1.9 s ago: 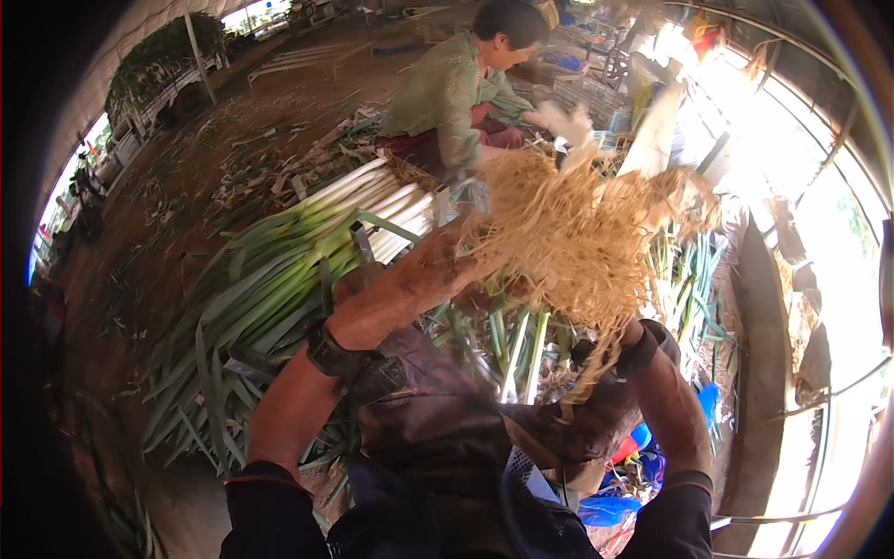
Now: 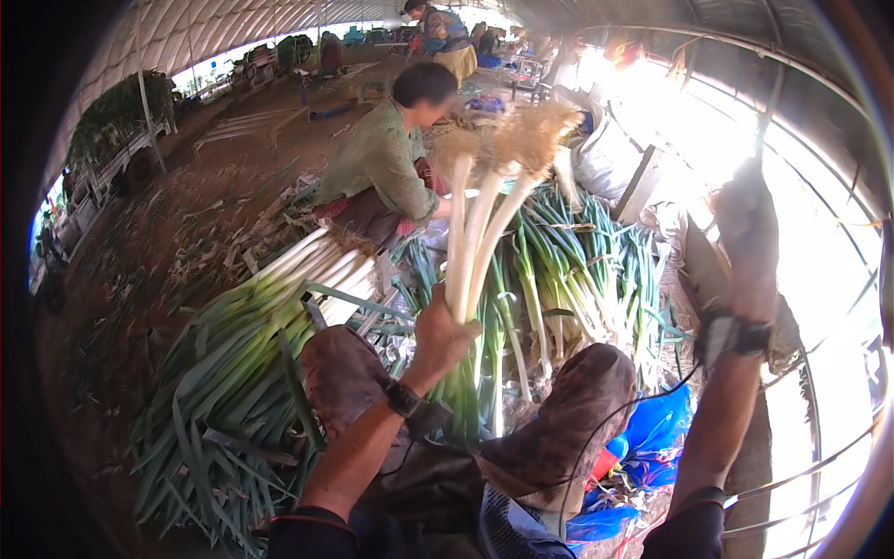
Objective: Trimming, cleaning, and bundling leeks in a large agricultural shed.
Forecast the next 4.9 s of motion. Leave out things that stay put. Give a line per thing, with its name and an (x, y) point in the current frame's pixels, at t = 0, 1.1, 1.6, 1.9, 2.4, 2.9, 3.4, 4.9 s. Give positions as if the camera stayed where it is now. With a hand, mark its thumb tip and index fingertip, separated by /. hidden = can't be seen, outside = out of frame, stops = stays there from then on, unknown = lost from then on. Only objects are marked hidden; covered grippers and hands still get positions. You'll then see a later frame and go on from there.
bunch of several leeks: (458, 307) (537, 315) (543, 279) (446, 92) (52, 295) (81, 297) (256, 294) (269, 325)
left hand: (478, 317)/(461, 291) (559, 352)/(529, 297) (569, 282)/(556, 242) (504, 83)/(516, 45) (60, 290)/(58, 235) (86, 303)/(89, 265) (262, 285)/(262, 259) (283, 334)/(274, 301)
right hand: (720, 184)/(713, 195) (519, 272)/(505, 242) (627, 178)/(610, 158) unknown

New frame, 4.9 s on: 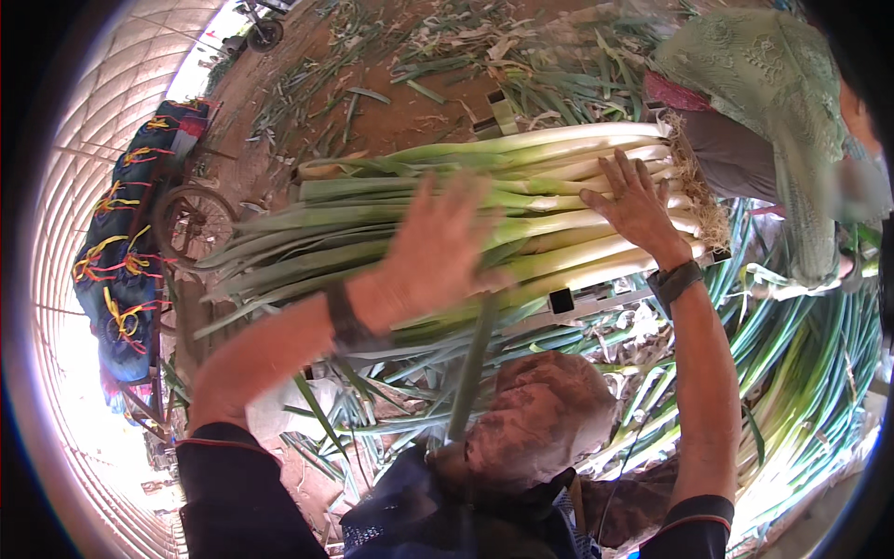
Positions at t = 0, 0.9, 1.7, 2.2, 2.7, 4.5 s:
bunch of several leeks: (496, 210) (467, 208) hidden hidden hidden hidden
single long leek: hidden (465, 155) (504, 151) (468, 144) (489, 154) hidden
left hand: (497, 275)/(512, 216) (305, 278)/(318, 228) (488, 168)/(489, 152) (419, 162)/(421, 146) (477, 231)/(469, 175) (454, 232)/(463, 183)
right hand: (583, 198)/(606, 159) (580, 197)/(605, 158) (592, 228)/(639, 175) (582, 239)/(606, 189) (570, 222)/(603, 158) (638, 277)/(631, 230)

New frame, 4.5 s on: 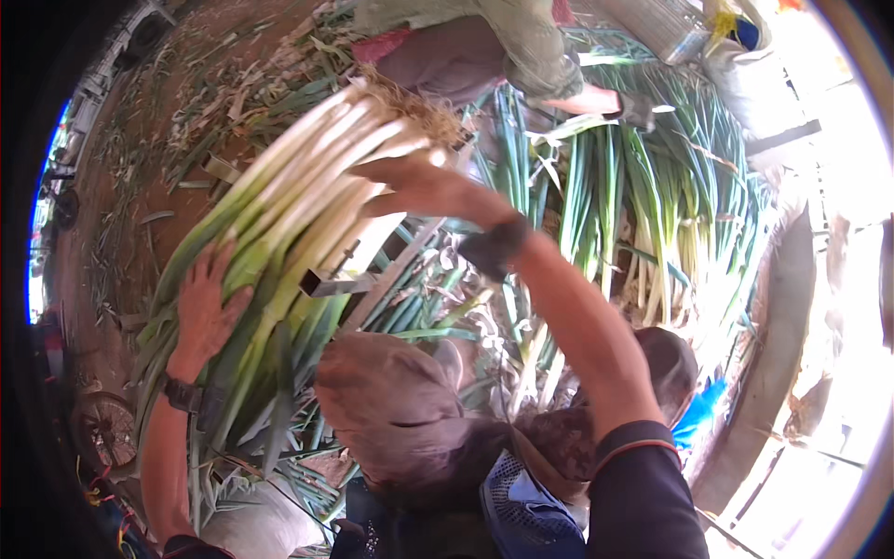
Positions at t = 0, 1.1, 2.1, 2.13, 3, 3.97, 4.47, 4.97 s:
small bunch of leeks: (522, 238) (528, 299) (567, 433) (569, 439) (665, 538) outside hidden hidden
left hand: (246, 278)/(231, 232) (241, 260)/(226, 213) (549, 416)/(587, 401) (556, 424)/(589, 411) (629, 469)/(651, 417) (742, 515)/(792, 412) unknown
right hand: (403, 207)/(381, 172) (508, 351)/(509, 346) (535, 476)/(529, 445) (536, 488)/(536, 450) (687, 497)/(672, 484) unknown

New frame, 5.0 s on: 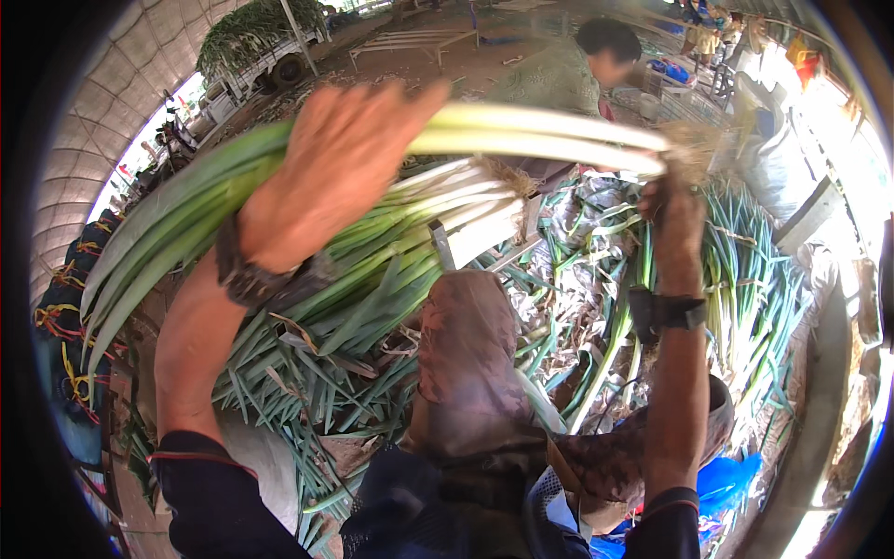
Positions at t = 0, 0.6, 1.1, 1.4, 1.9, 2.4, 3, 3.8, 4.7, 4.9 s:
small bunch of leeks: (370, 136) (305, 222) (406, 236) (409, 234) hidden hidden hidden hidden hidden hidden
single long leek: (615, 342) (615, 342) (615, 342) hidden hidden hidden hidden hidden (632, 352) (608, 368)
long green leek leaf: hidden hidden hidden hidden hidden (465, 249) (465, 249) (450, 140) hidden hidden
left hand: (370, 134)/(440, 82) (293, 236)/(314, 196) (417, 258)/(416, 214) (414, 264)/(419, 219) (424, 259)/(430, 222) (349, 291)/(377, 252) (270, 332)/(290, 286) (472, 279)/(470, 277) (352, 167)/(359, 138) (560, 187)/(564, 163)
right hand: (667, 162)/(656, 165) (600, 262)/(602, 255) (535, 260)/(540, 248) (515, 209)/(515, 196) (476, 204)/(478, 183) (485, 205)/(485, 187) (477, 210)/(479, 190) (426, 171)/(409, 163) (627, 348)/(633, 349) (578, 399)/(592, 402)

